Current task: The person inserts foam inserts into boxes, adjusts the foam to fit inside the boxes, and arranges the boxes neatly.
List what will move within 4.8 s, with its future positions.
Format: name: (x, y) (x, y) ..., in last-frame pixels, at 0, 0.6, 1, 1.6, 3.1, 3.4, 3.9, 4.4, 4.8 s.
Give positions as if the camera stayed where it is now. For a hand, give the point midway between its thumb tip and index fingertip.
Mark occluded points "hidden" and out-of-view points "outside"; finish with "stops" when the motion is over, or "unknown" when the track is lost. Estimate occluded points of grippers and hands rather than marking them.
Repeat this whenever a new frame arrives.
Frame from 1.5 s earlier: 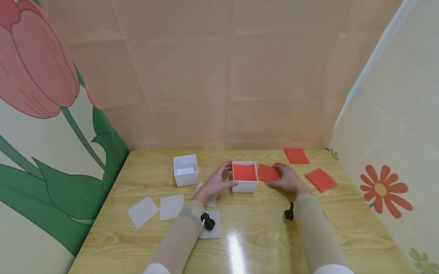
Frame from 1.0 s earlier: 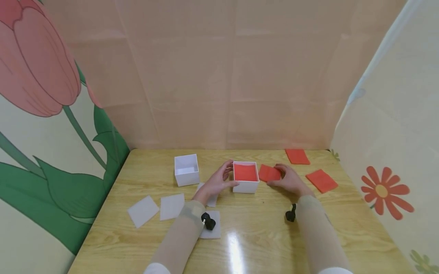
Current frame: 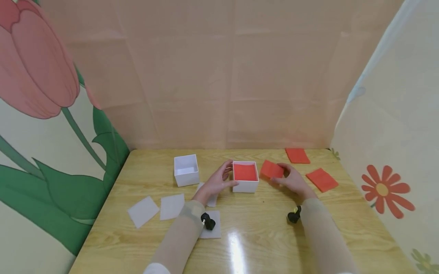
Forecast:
red foam square: (272, 170) (267, 177) (268, 176) (270, 170) (261, 168) (258, 169) (255, 170) (250, 169) (248, 169)
right hand: (283, 172) (277, 177) (277, 178) (279, 172) (271, 170) (269, 170) (266, 171) (260, 170) (258, 169)

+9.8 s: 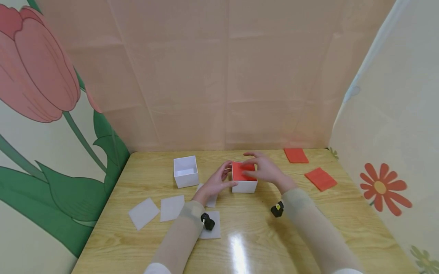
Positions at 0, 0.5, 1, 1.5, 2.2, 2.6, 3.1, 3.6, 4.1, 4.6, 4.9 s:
right hand: (250, 170) (248, 172) (248, 171) (246, 170) (247, 170) (256, 170) (255, 171) (256, 171) (259, 162) (292, 160) (316, 171)

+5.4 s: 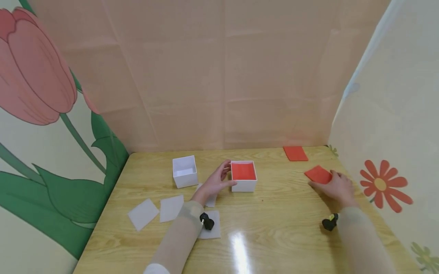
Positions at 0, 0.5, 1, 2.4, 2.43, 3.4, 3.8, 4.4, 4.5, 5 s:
red foam square: (319, 175) (319, 176) (319, 177) (313, 175) (312, 174) (261, 165) (252, 169) (248, 169) stops
right hand: (331, 176) (331, 178) (331, 178) (323, 177) (321, 176) (270, 167) (260, 169) (256, 170) stops

